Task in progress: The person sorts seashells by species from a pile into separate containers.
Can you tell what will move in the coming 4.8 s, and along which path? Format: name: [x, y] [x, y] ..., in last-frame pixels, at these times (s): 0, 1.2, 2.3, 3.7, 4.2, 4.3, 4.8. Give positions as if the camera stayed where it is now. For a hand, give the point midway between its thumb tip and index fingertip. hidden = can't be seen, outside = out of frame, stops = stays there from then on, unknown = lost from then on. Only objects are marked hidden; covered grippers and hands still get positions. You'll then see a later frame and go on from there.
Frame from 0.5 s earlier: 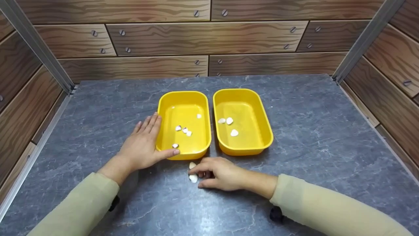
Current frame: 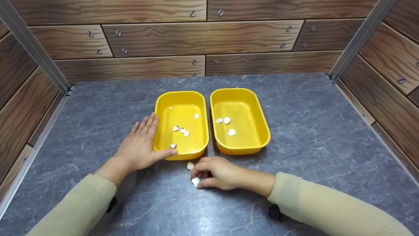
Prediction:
white oval seashell: [196, 182] [198, 185] [231, 134] [241, 119] [244, 133] stops
right hand: [202, 185] [205, 186] [236, 140] [247, 123] [247, 117] [245, 118] [212, 168]

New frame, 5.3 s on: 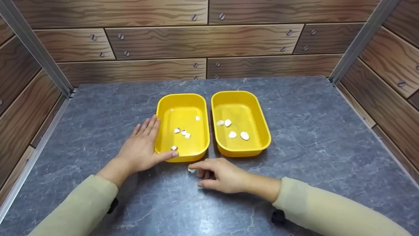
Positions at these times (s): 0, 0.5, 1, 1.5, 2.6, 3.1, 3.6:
cream white seashell: [191, 169] [193, 173] [196, 181] [199, 185] [235, 121] [243, 117] [243, 117]
right hand: [200, 177] [200, 178] [201, 182] [205, 186] [238, 127] [247, 120] [247, 121]

